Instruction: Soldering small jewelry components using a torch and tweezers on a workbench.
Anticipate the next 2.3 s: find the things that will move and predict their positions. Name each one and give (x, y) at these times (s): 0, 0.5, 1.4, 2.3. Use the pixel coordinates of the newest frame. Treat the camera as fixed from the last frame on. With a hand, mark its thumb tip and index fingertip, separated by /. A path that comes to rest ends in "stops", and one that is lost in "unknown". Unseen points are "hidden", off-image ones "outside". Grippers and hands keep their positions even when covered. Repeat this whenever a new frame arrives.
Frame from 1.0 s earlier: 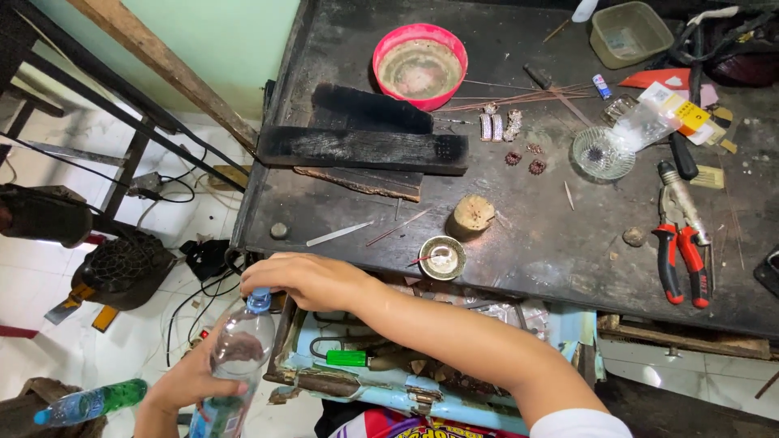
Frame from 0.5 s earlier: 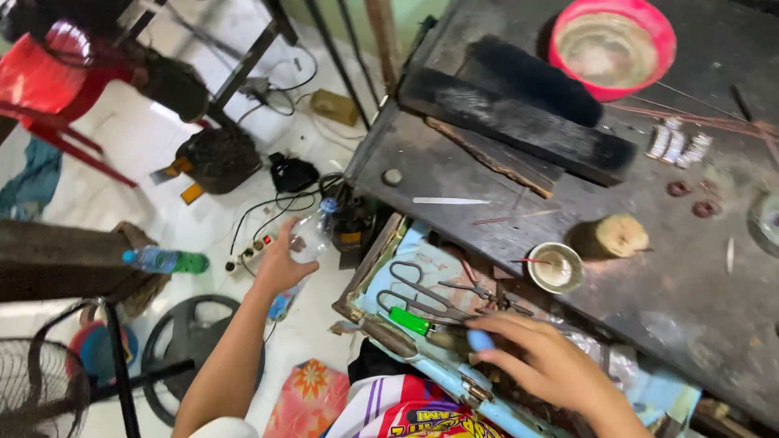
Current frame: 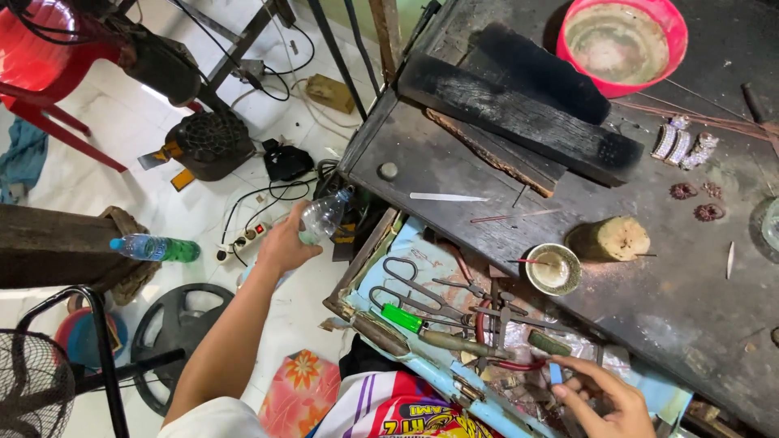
large clear plastic bottle: (297, 240) (284, 226) (267, 219) (262, 214)
blue bottle cap: (555, 374) (567, 381) stops
left hand: (320, 250)/(309, 204) (312, 237)/(304, 190) (300, 230)/(303, 179) (298, 227)/(302, 176)
right hand: (555, 386)/(552, 361) (567, 394)/(565, 369) stops

